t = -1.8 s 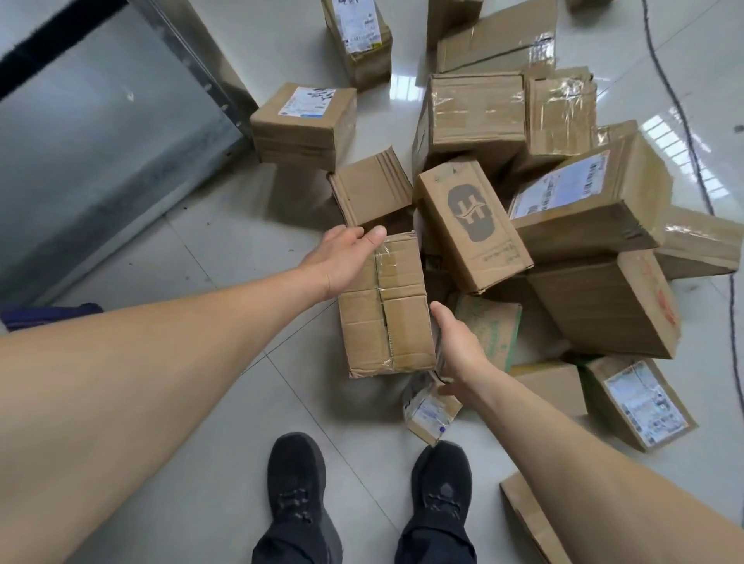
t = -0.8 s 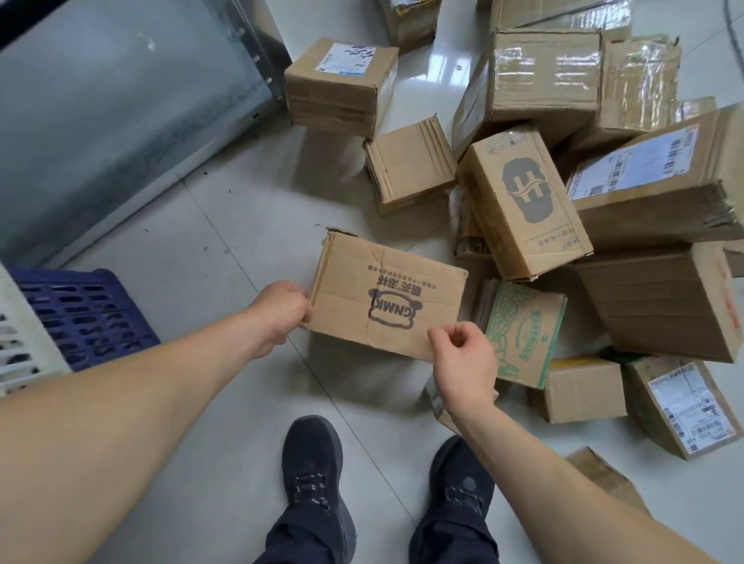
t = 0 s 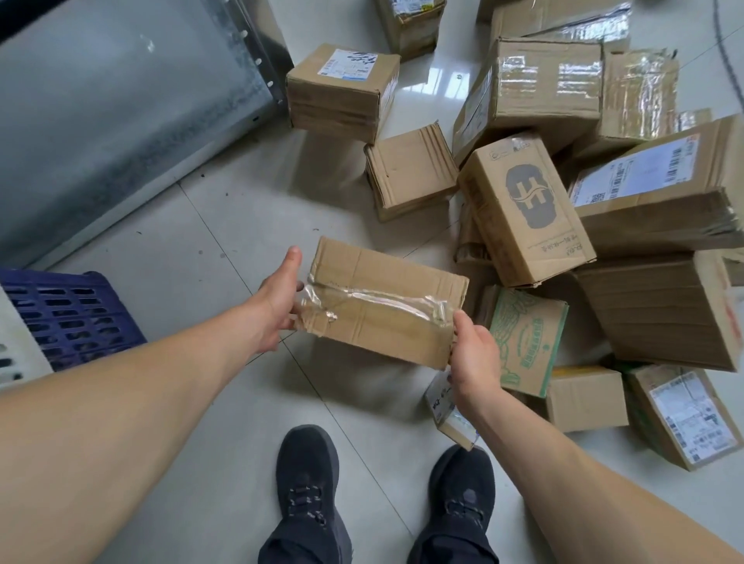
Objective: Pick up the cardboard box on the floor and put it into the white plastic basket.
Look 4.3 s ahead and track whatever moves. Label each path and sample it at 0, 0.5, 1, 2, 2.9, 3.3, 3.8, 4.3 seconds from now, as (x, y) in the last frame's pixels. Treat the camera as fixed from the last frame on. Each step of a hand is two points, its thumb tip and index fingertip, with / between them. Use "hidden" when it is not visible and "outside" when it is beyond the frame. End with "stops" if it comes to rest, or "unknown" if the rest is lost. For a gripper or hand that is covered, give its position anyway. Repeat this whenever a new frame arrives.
wide cardboard box labeled 7786: (382, 303) (381, 305) (373, 324) hidden hidden hidden outside outside
left hand: (295, 248)/(317, 285) (279, 237)/(309, 281) (312, 303)/(328, 311) unknown
right hand: (459, 309)/(446, 326) (482, 297)/(452, 325) (448, 353)/(439, 322) unknown

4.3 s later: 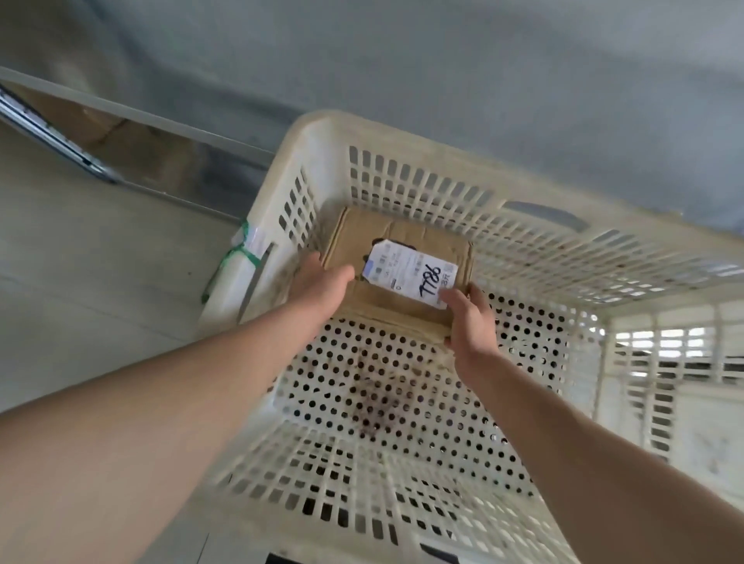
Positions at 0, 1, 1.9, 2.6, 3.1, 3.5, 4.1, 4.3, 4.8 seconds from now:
wide cardboard box labeled 7786: (398, 270) (384, 257) (370, 258) stops
left hand: (360, 273)/(332, 262) (342, 309)/(342, 258) (585, 450)/(526, 293) unknown
right hand: (436, 295)/(439, 287) (410, 307)/(451, 272) outside unknown

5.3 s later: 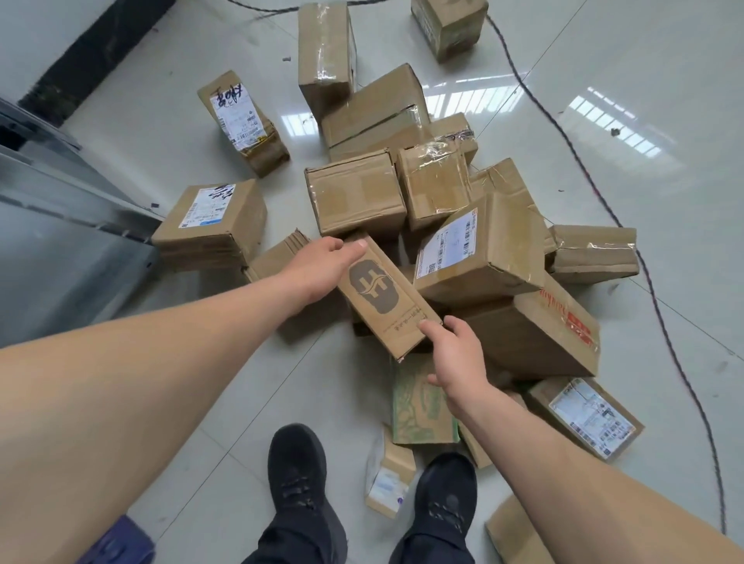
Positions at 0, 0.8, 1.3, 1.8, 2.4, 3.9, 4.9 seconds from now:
narrow cardboard box with dark oval logo: (386, 297) (281, 322) hidden hidden hidden outside outside
left hand: (366, 237)/(350, 247) (38, 179)/(142, 260) unknown
right hand: (418, 319)/(444, 313) (456, 260)/(402, 317) unknown

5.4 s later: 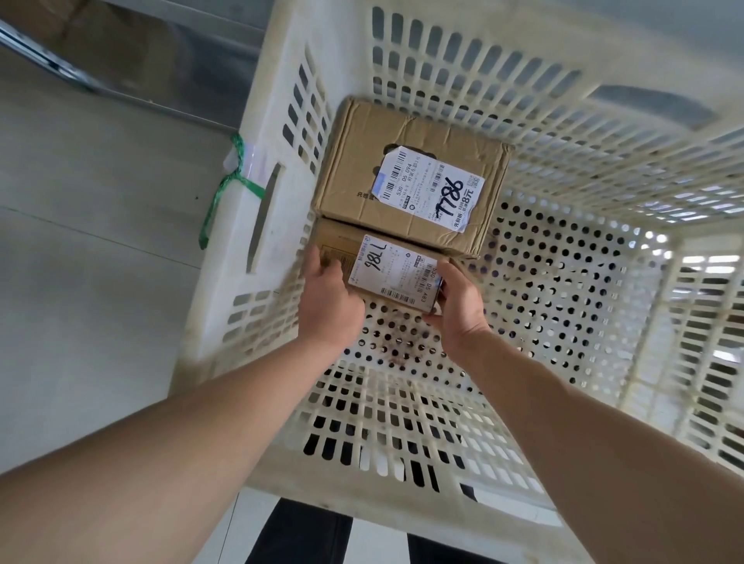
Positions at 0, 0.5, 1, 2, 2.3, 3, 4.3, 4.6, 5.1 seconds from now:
narrow cardboard box with dark oval logo: (379, 267) (379, 266) (367, 251) stops
left hand: (340, 292)/(329, 254) (346, 293)/(340, 250) (377, 274)/(359, 259) unknown
right hand: (435, 262)/(427, 263) (428, 264)/(421, 259) (522, 275)/(493, 262) unknown

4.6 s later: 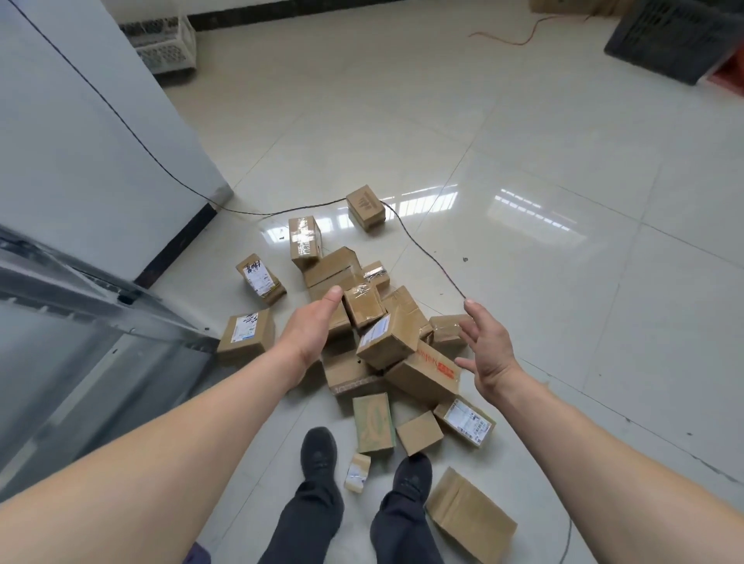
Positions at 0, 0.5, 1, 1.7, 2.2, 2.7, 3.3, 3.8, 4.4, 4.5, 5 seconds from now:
cardboard box with orange-edged white label: (388, 338) (388, 338) (385, 340) (386, 320) (353, 303) (132, 467) outside outside outside outside outside
left hand: (336, 284)/(334, 298) (352, 299)/(349, 313) (367, 318)/(363, 331) (334, 285)/(353, 308) (241, 260)/(299, 281) outside/(50, 453) unknown
right hand: (466, 299)/(462, 297) (409, 309)/(402, 314) (394, 319)/(402, 321) (423, 303)/(416, 294) (414, 247)/(402, 265) (191, 339)/(230, 345) outside outside outside outside outside

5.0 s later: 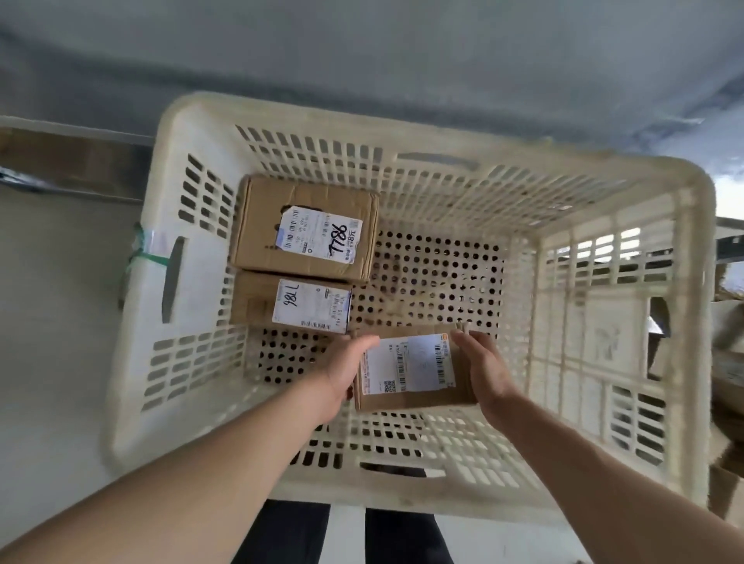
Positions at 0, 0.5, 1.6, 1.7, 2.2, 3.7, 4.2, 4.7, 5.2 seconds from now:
cardboard box with orange-edged white label: (413, 370) (394, 379) (291, 372) (287, 373) (286, 368) hidden hidden hidden hidden
left hand: (386, 337)/(389, 363) (365, 358)/(363, 360) (269, 341)/(232, 325) (276, 345)/(230, 327) (265, 343)/(266, 346) unknown
right hand: (449, 333)/(451, 339) (418, 346)/(433, 347) (306, 360)/(308, 349) (303, 358)/(310, 345) (307, 356)/(317, 350) unknown

